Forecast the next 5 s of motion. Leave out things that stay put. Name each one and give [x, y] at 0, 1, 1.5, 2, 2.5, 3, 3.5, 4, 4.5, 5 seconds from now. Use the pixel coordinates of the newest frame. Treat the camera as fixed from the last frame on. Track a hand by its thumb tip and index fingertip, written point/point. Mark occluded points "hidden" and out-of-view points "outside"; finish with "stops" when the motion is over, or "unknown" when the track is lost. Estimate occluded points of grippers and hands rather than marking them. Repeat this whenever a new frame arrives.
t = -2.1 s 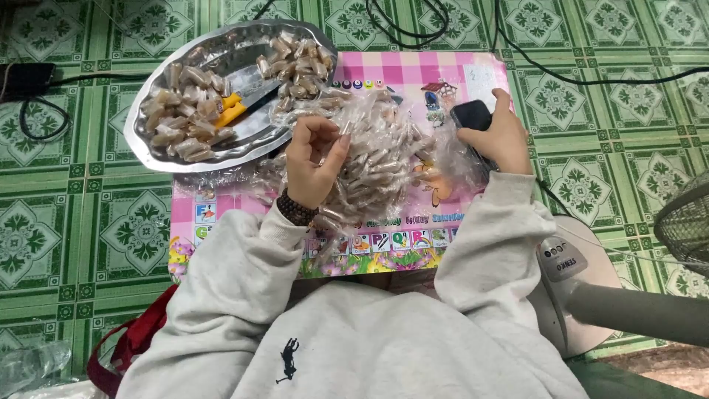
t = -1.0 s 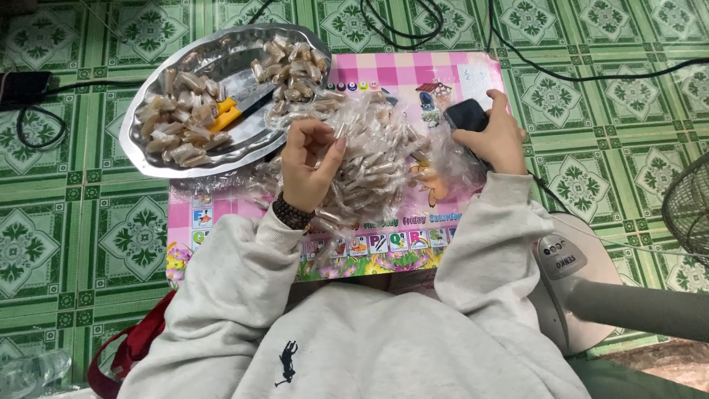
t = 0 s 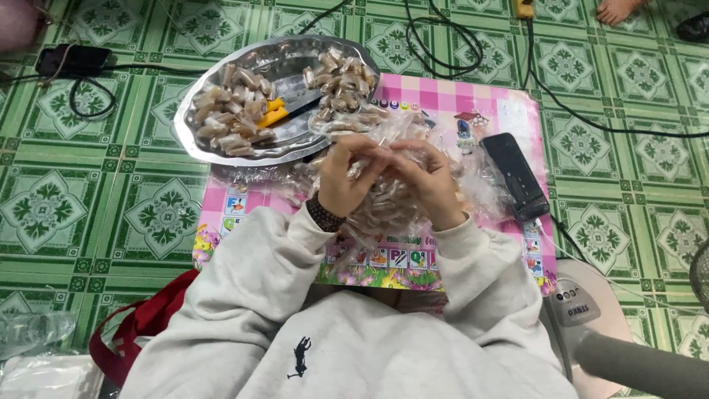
tan candy in clear wrapper: [387, 147] [408, 153] [394, 148] [398, 152] [387, 159] [401, 159] [385, 160] [390, 154] [395, 154] [408, 160]
left hand: [387, 157]/[375, 144] [397, 169]/[407, 151] [377, 150]/[387, 140] [382, 164]/[395, 150] [377, 151]/[375, 167] [381, 159]/[392, 150] [374, 154]/[382, 152] [377, 152]/[384, 142] [379, 162]/[390, 147] [383, 166]/[403, 160]
right hand: [398, 158]/[395, 144] [417, 155]/[414, 147] [406, 156]/[405, 134] [407, 164]/[399, 139] [395, 170]/[391, 151] [419, 157]/[400, 146] [406, 165]/[394, 163] [403, 158]/[393, 146] [409, 158]/[399, 147] [419, 162]/[405, 147]

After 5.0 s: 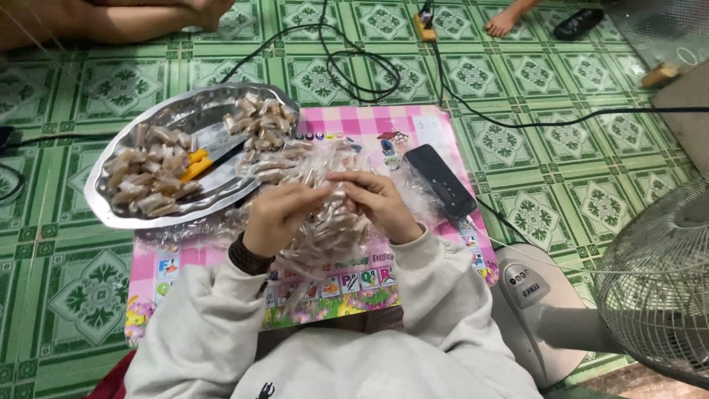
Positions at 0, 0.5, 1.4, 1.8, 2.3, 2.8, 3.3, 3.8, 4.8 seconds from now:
tan candy in clear wrapper: [337, 188] [321, 198] [321, 200] [336, 193] [323, 201] [338, 188] [320, 202] stops
left hand: [314, 199]/[330, 190] [308, 194]/[320, 192] [309, 198]/[322, 192] [313, 200]/[335, 192] [310, 199]/[323, 196] [317, 197]/[334, 188] [305, 202]/[319, 193] [301, 201]/[313, 195] [309, 213]/[311, 200]
right hand: [348, 188]/[332, 176] [348, 193]/[320, 198] [345, 202]/[322, 200] [343, 183]/[328, 178] [348, 192]/[320, 195] [345, 181]/[329, 178] [344, 202]/[322, 194] [330, 217]/[315, 202] [418, 183]/[448, 143]

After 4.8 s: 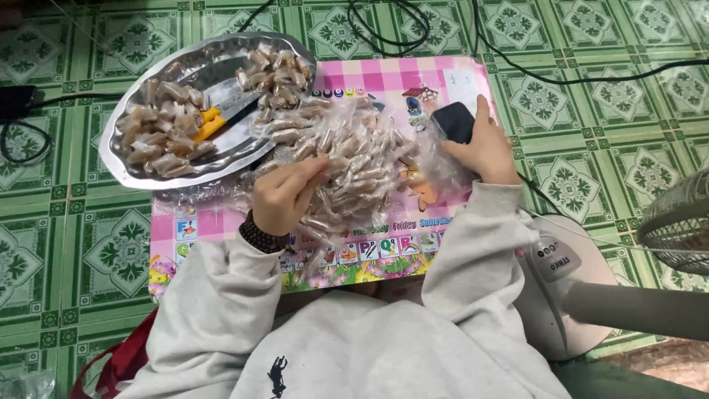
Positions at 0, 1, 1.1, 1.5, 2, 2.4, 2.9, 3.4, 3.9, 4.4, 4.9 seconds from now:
tan candy in clear wrapper: [336, 164] [332, 168] [334, 168] [325, 163] [280, 167] [332, 152] [344, 159] [339, 161] [341, 156] [326, 158] [349, 154]
left hand: [326, 172]/[329, 158] [327, 177]/[330, 161] [328, 178]/[331, 163] [319, 168]/[323, 154] [275, 169]/[271, 161] [327, 151]/[326, 147] [335, 171]/[337, 154] [324, 169]/[328, 155] [323, 165]/[333, 148] [314, 161]/[308, 130] [336, 176]/[342, 146]
right hand: [444, 145]/[481, 100] [447, 141]/[484, 87] [445, 139]/[483, 87] [442, 136]/[474, 95] [397, 134]/[394, 130] [347, 157]/[335, 140] [356, 147]/[352, 175] [347, 159]/[346, 153] [351, 153]/[348, 178] [339, 166]/[336, 148] [340, 169]/[351, 131]

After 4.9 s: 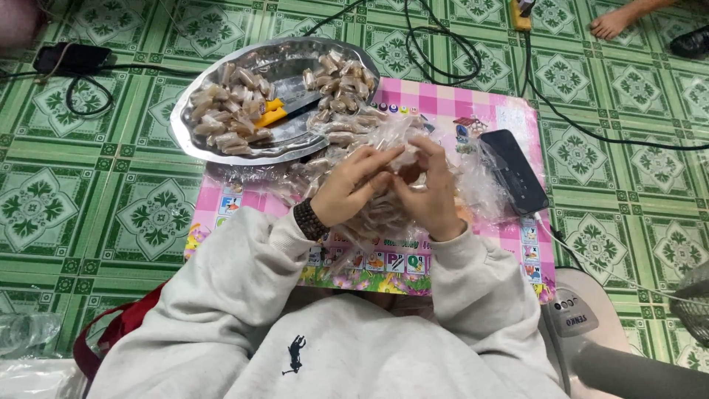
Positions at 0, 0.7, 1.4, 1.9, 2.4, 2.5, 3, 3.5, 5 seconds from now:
tan candy in clear wrapper: [403, 160] [392, 166] [387, 167] [390, 163] [387, 165] [387, 177] stops
left hand: [388, 177]/[400, 151] [381, 169]/[380, 159] [376, 170]/[377, 177] [376, 162]/[381, 160] [379, 167]/[377, 170] [377, 174]/[380, 193] [376, 169]/[381, 183] [378, 170]/[377, 184] [375, 164]/[373, 185]
right hand: [390, 172]/[411, 139] [410, 155]/[396, 153] [401, 170]/[388, 158] [401, 161]/[393, 151] [398, 158]/[397, 177] [394, 175]/[386, 173] [392, 173]/[385, 165] [393, 171]/[392, 179] [393, 171]/[401, 188]

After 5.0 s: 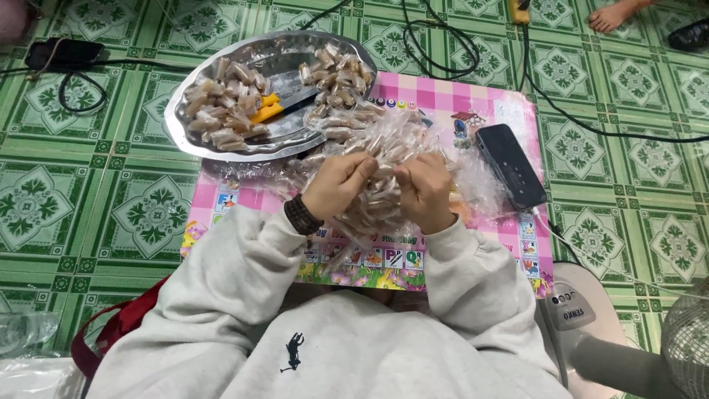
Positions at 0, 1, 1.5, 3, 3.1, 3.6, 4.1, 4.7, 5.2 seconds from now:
tan candy piece: hidden hidden hidden [262, 88] [271, 91] [341, 112] [399, 165] [393, 150] [407, 168]
clear plastic wrapper: hidden hidden hidden [466, 171] [466, 170] [469, 148] [412, 167] [400, 156] [412, 163]
left hand: [373, 159]/[371, 180] [321, 114]/[325, 101] [315, 102]/[324, 93] [270, 86]/[262, 85] [275, 91]/[271, 88] [338, 115]/[343, 104] [386, 167]/[398, 162] [380, 152]/[385, 140] [394, 171]/[407, 164]
right hand: [392, 166]/[399, 184] [426, 138]/[423, 135] [447, 146]/[452, 142] [484, 162]/[490, 166] [477, 160]/[489, 169] [509, 128]/[494, 140] [424, 142]/[427, 148] [420, 148]/[403, 141] [419, 151]/[398, 145]

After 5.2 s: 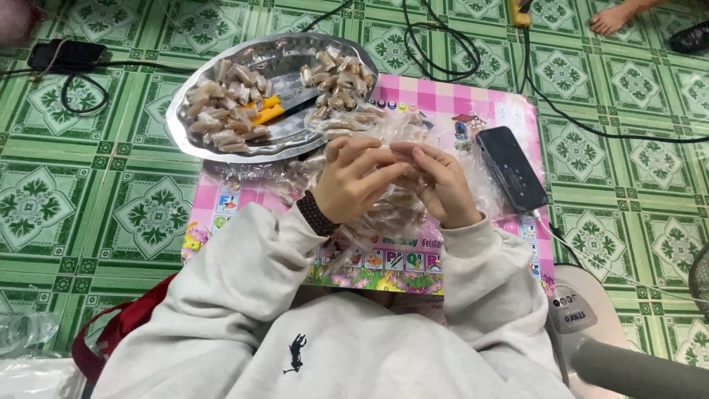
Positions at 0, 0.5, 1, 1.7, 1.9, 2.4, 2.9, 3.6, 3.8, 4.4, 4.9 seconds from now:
tan candy piece: [410, 168] [402, 167] [391, 159] [399, 161] [401, 162] [406, 163] [404, 161] [389, 140] [391, 141] [400, 153] [402, 154]
clear plastic wrapper: [414, 163] [405, 160] [396, 152] [408, 166] [408, 161] [410, 152] [412, 151] [400, 135] [402, 135] [409, 148] [412, 148]
left hand: [396, 171]/[410, 164] [398, 171]/[400, 175] [388, 163]/[390, 162] [404, 181]/[412, 174] [403, 174]/[407, 167] [384, 163]/[403, 158] [384, 160]/[398, 157] [386, 151]/[386, 121] [380, 152]/[387, 123] [390, 162]/[403, 141] [392, 166]/[406, 144]
right hand: [421, 151]/[401, 145] [417, 152]/[399, 149] [396, 174]/[394, 143] [409, 161]/[394, 145] [416, 157]/[396, 138] [414, 185]/[417, 122] [406, 191]/[410, 125] [405, 192]/[400, 144] [407, 185]/[401, 145] [486, 153]/[530, 120] [488, 157]/[527, 123]

